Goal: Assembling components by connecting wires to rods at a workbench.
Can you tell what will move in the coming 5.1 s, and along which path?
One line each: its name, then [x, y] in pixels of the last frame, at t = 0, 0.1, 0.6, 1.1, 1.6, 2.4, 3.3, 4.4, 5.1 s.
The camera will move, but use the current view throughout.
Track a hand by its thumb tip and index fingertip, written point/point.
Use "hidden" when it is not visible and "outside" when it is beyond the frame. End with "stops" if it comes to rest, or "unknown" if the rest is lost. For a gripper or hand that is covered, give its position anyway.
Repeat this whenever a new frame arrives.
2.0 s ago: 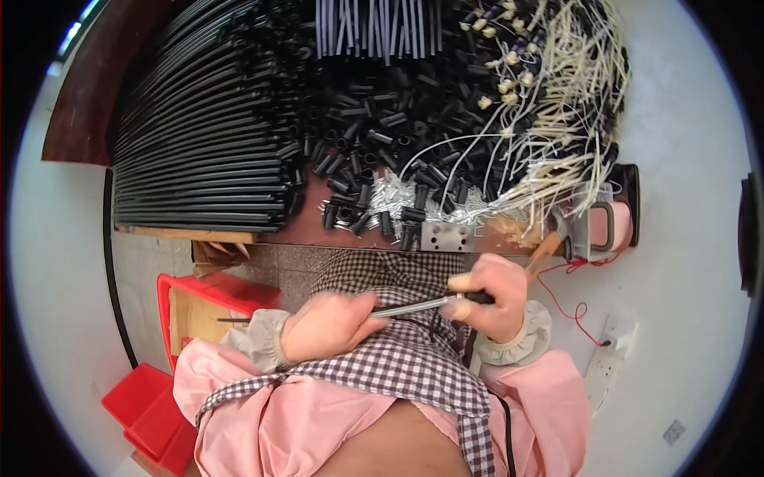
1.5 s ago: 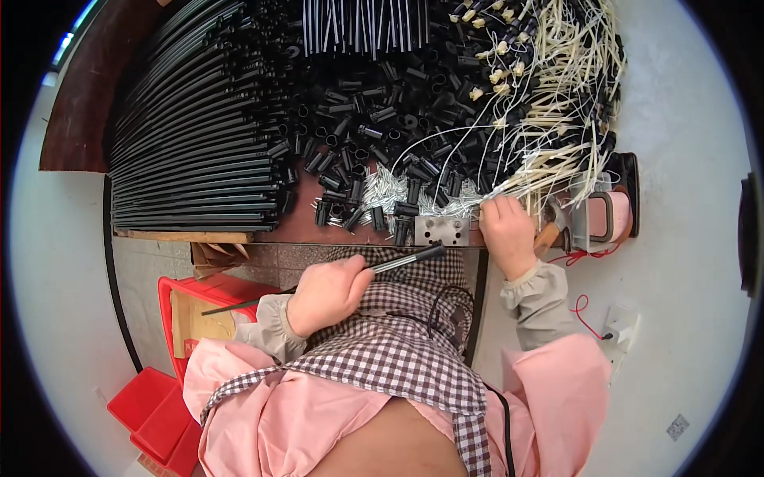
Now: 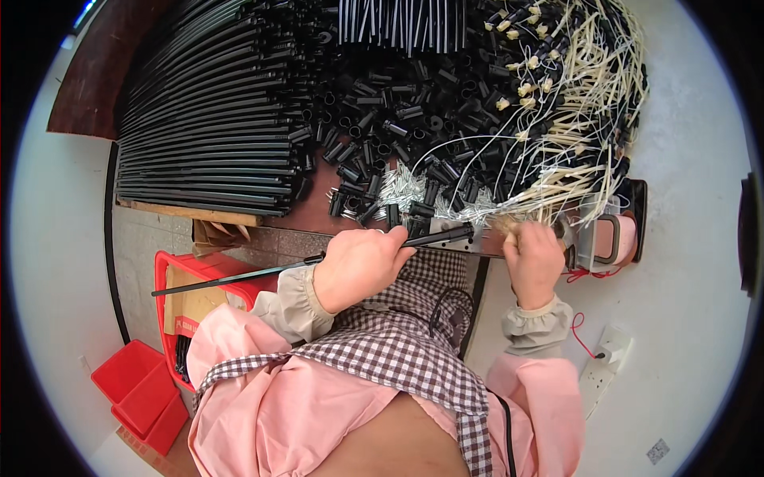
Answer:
wooden-handled claw hammer: [565, 244] [565, 244] [565, 244] [565, 244] [522, 292] [548, 259] stops
long black rod: hidden [313, 260] [309, 258] [317, 262] [314, 252] [419, 307] outside hidden hidden
cream stick with black fitting and wire: hidden hidden hidden hidden hidden hidden [595, 185] [351, 290] [373, 281]
short black plastic cap: hidden [456, 232] [452, 234] [457, 233] [454, 236] [476, 296] hidden hidden hidden
right hand: [510, 232]/[511, 224] [501, 237]/[501, 230] [476, 231]/[471, 229] [502, 250]/[518, 224] [508, 308]/[531, 276] [463, 298]/[458, 265] [579, 215]/[584, 189] [528, 218]/[493, 217] [424, 265]/[437, 270]

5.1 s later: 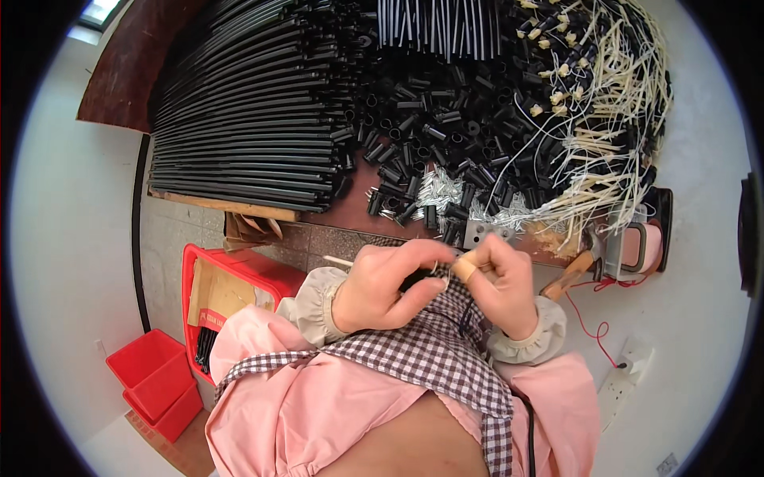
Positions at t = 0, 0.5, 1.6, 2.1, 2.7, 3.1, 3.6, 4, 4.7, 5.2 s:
long black rod: hidden hidden [294, 173] [371, 271] [373, 294] [333, 281] [347, 268] [346, 280] [354, 264] [361, 271]
cream stick with black fitting and wire: [412, 275] [425, 308] [527, 253] [507, 250] [480, 272] [414, 223] [447, 213] [439, 234] [449, 224] [457, 242]
short black plastic cap: hidden hidden hidden hidden hidden hidden hidden hidden [455, 201] [480, 237]
left hand: [435, 283]/[445, 266] [443, 324]/[446, 297] [373, 216]/[407, 187] [440, 280]/[465, 225] [424, 300]/[433, 273] [373, 274]/[365, 265] [396, 260]/[387, 253] [393, 272]/[390, 262] [392, 263]/[387, 251] [394, 274]/[386, 263]
right hand: [462, 263]/[474, 269] [470, 299]/[469, 286] [614, 293]/[597, 260] [564, 229]/[551, 226] [475, 274]/[483, 249] [422, 121]/[423, 103] [476, 190]/[478, 173] [438, 174]/[438, 145] [458, 202]/[454, 189] [463, 247]/[472, 224]

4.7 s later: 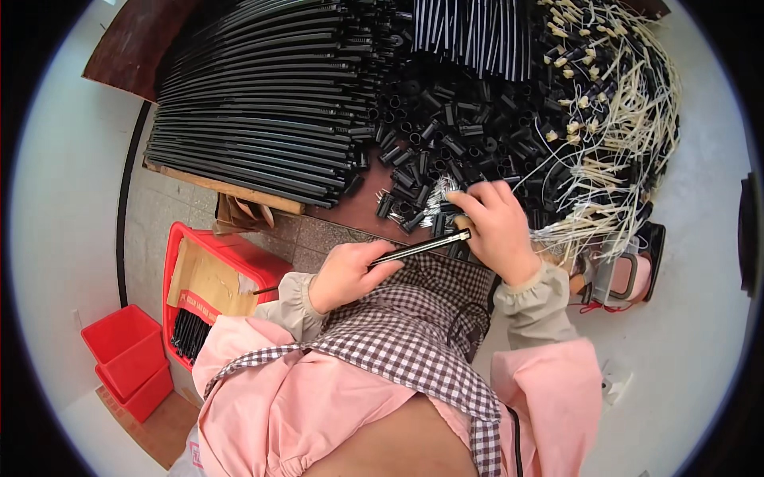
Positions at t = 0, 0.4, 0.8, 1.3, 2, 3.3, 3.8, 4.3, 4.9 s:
wooden-handled claw hammer: [578, 281] [578, 281] [578, 281] [578, 281] [578, 281] [567, 288] [574, 365] [575, 297] [573, 293]
long black rod: [358, 266] [367, 274] [409, 306] [376, 279] [369, 266] [372, 269] [364, 250] [409, 294] [527, 177]
cream stick with black fitting and wire: [457, 236] [466, 255] [495, 316] hidden hidden hidden hidden hidden hidden
short black plastic cap: [466, 215] [490, 253] [533, 316] [483, 281] [496, 252] [494, 252] [498, 253] [508, 299] [633, 87]
left hand: [397, 269]/[393, 256] [399, 280]/[392, 268] [424, 323]/[408, 307] [425, 290]/[408, 281] [439, 266]/[429, 258] [440, 269]/[429, 263] [442, 262]/[432, 255] [449, 293]/[467, 265] [394, 287]/[399, 293]
right hand: [468, 216]/[467, 203] [472, 261]/[483, 240] [495, 322]/[517, 299] [514, 269]/[525, 265] [530, 248]/[532, 242] [551, 295]/[584, 272] [528, 337]/[555, 307] [566, 302]/[575, 288] [623, 193]/[635, 192]

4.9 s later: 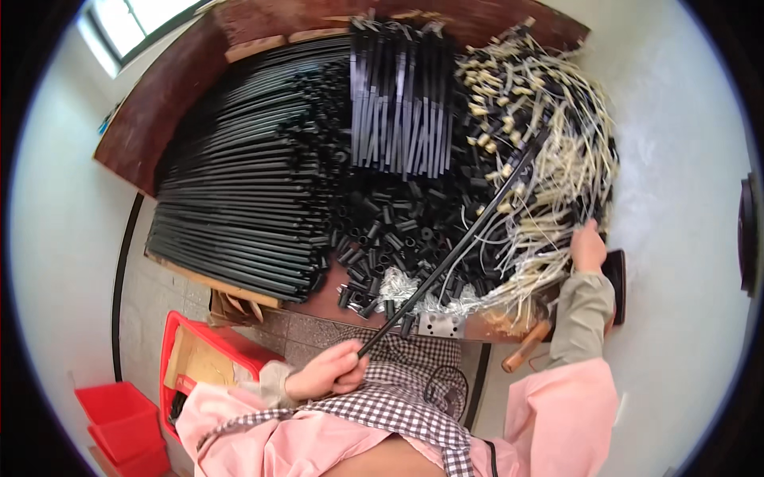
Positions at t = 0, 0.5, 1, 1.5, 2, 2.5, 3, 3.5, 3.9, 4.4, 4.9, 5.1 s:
long black rod: [456, 253] [370, 97] hidden hidden hidden hidden hidden hidden hidden hidden hidden hidden
long black rod: hidden hidden hidden hidden hidden hidden hidden [249, 241] [304, 302] [321, 348] [337, 365] [322, 364]
cream stick with black fitting and wire: [591, 215] [548, 260] [463, 260] [445, 298] [391, 319] [381, 353] [377, 406] [444, 313] [458, 336] [426, 347] [422, 351] [390, 321]
left hand: [353, 359]/[359, 364] [386, 143]/[376, 136] [438, 247]/[449, 230] [448, 315]/[467, 293] [399, 323]/[403, 295] [388, 345]/[399, 335] [376, 436]/[396, 419] [285, 251]/[284, 236] [339, 317]/[360, 294] [389, 367]/[410, 336] [386, 368]/[382, 350] [355, 363]/[349, 356]
right hand: [577, 233]/[589, 228] [551, 279]/[554, 256] [450, 323]/[456, 293] [597, 225]/[587, 233] [388, 334]/[395, 328] [409, 340]/[423, 345] [391, 410]/[390, 403] [518, 337]/[522, 317] [502, 340]/[511, 320] [445, 352]/[444, 337] [412, 353]/[409, 339] [401, 288]/[406, 285]

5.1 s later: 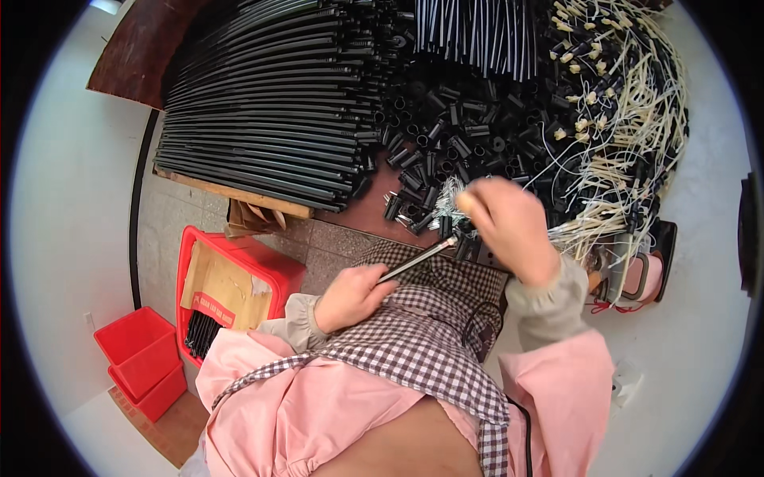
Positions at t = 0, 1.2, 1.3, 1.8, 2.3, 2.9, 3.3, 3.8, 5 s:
wooden-handled claw hammer: [593, 279] [593, 279] [593, 279] [593, 279] [593, 279] [585, 294] [566, 351] [596, 315] [594, 313]
long black rod: [358, 290] [385, 273] [380, 267] [377, 268] [366, 265] [378, 273] [369, 255] [396, 270] outside
short black plastic cap: hidden [497, 270] [499, 264] [507, 256] [508, 253] [505, 256] [506, 257] [509, 274] hidden
left hand: [398, 290]/[391, 281] [435, 281]/[416, 274] [435, 274]/[418, 266] [453, 268]/[437, 263] [457, 267]/[438, 262] [451, 270]/[434, 265] [453, 264]/[438, 255] [448, 283]/[453, 260] [461, 22]/[448, 15]
right hand: [469, 207]/[474, 205] [536, 255]/[546, 248] [533, 246]/[544, 239] [536, 254]/[539, 249] [521, 253]/[526, 248] [568, 291]/[604, 273] [533, 320]/[546, 297] [598, 315]/[584, 309] [603, 259]/[609, 240]

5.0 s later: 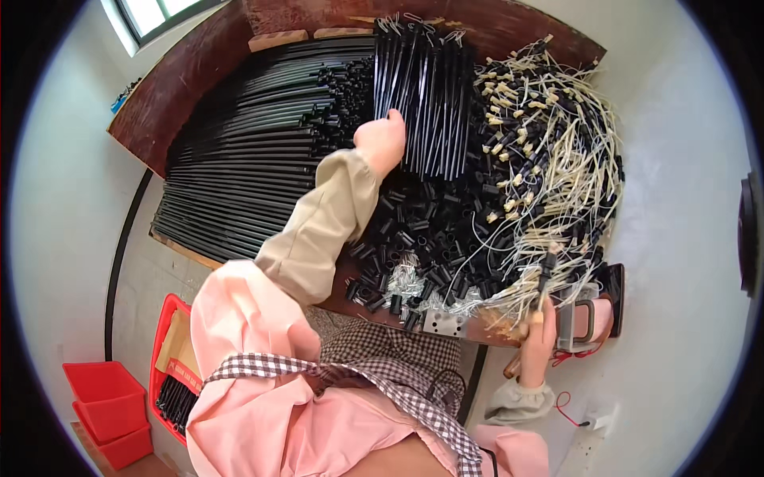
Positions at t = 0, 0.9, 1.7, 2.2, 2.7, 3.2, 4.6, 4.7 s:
long black rod: hidden hidden hidden [261, 207] [300, 247] [352, 327] [343, 348] [353, 350]
cream stick with black fitting and wire: [543, 280] [386, 310] [382, 362] [376, 378] [466, 324] [482, 356] [431, 328] [443, 334]
short black plastic cap: hidden hidden hidden hidden hidden hidden [442, 310] [435, 325]
left hand: [409, 137]/[398, 131] [396, 318]/[407, 291] [399, 383]/[401, 362] [277, 212]/[279, 199] [343, 273]/[358, 243] [380, 344]/[418, 320] [375, 353]/[370, 345] [382, 359]/[377, 349]
right hand: [542, 314]/[547, 298] [393, 331]/[393, 321] [411, 356]/[418, 348] [421, 390]/[418, 372] [573, 359]/[562, 339] [535, 361]/[531, 347] [438, 311]/[442, 292] [429, 333]/[429, 315]

